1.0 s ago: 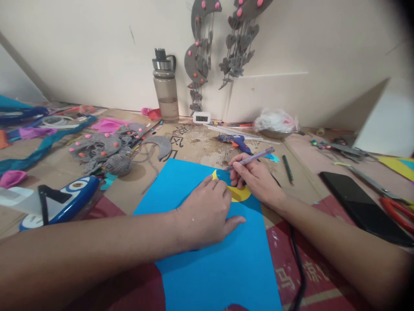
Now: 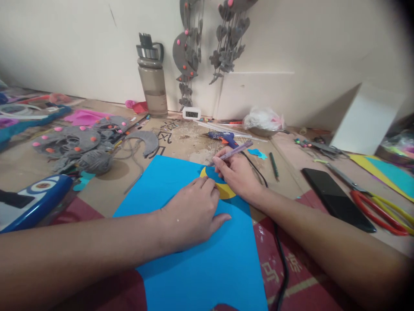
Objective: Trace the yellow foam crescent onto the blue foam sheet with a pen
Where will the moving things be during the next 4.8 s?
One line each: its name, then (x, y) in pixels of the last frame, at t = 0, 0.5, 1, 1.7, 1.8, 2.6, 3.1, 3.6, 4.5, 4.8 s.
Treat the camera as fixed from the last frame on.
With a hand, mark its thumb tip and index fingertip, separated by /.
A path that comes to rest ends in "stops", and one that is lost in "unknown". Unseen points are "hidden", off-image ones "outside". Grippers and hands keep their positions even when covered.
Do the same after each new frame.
right hand: (214, 156)/(215, 162) (212, 158)/(214, 164) (210, 158)/(213, 165) (211, 158)/(213, 166) (211, 159)/(213, 167) (210, 161)/(213, 169) (213, 163)/(216, 171) (214, 164)/(216, 170) (215, 166)/(218, 173) (216, 166)/(217, 174)

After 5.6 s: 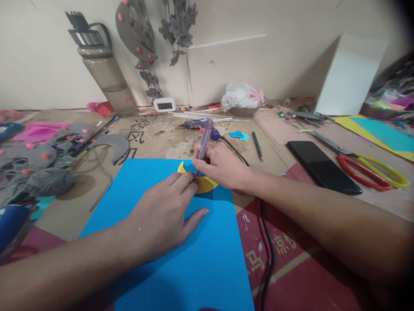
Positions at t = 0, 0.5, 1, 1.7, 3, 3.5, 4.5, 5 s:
purple pen: (204, 147) (207, 148) (215, 148) (217, 148) (221, 146) (221, 146) (225, 145) (228, 143)
left hand: (206, 208)/(198, 190) (206, 208)/(200, 188) (206, 207)/(203, 183) (216, 209)/(202, 188) (215, 209)/(204, 187) (217, 210)/(206, 189) (222, 211)/(211, 188) (223, 212)/(215, 184)
right hand: (193, 161)/(198, 168) (197, 161)/(203, 169) (203, 161)/(207, 167) (205, 161)/(210, 167) (209, 159)/(214, 164) (209, 158)/(213, 163) (212, 159)/(218, 165) (215, 158)/(219, 163)

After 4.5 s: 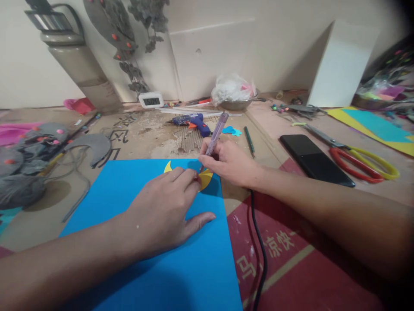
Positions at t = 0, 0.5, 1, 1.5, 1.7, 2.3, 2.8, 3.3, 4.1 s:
purple pen: (213, 143) (217, 140) (218, 139) (219, 138) (220, 138) (222, 137) (224, 137) stops
left hand: (212, 214)/(200, 189) (213, 215)/(205, 185) (215, 214)/(207, 183) stops
right hand: (200, 158)/(207, 164) (204, 157)/(208, 162) (206, 155)/(211, 160) (207, 154)/(212, 159) (208, 154)/(213, 158) (210, 152)/(215, 157) (211, 152)/(216, 156) (212, 151)/(217, 155) (214, 150)/(218, 155)

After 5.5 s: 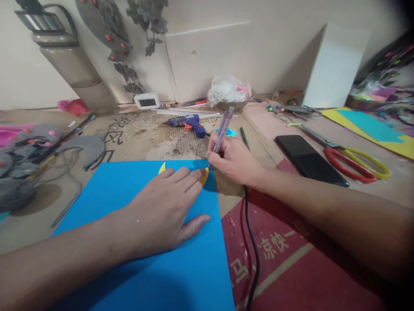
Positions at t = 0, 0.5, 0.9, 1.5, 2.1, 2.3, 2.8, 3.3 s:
purple pen: (220, 138) (218, 139) (217, 140) (216, 143) (212, 149) (211, 151) (209, 154) (206, 158)
left hand: (208, 213)/(203, 185) (207, 214)/(202, 189) (199, 205)/(202, 188) (177, 180)/(198, 190) (179, 178)/(199, 191) (183, 181)/(195, 197) (185, 187)/(191, 200) (176, 185)/(186, 198)
right hand: (209, 154)/(213, 158) (208, 156)/(214, 161) (207, 158)/(213, 162) (203, 162)/(212, 167) (201, 168)/(208, 173) (200, 170)/(205, 175) (196, 175)/(204, 180) (192, 178)/(198, 184)

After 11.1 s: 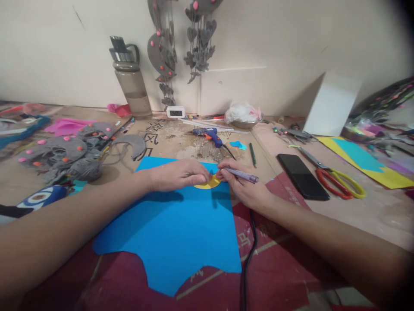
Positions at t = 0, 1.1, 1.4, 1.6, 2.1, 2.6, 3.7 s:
purple pen: (239, 174) (236, 172) (235, 154) (204, 148) (196, 151) stops
left hand: (210, 181)/(211, 186) (238, 228)/(217, 185) stops
right hand: (221, 170)/(217, 171) (219, 170)/(216, 171) (211, 157)/(209, 161) (184, 156)/(190, 168) (182, 159)/(188, 169) (180, 164)/(189, 173) (179, 162)/(187, 170)

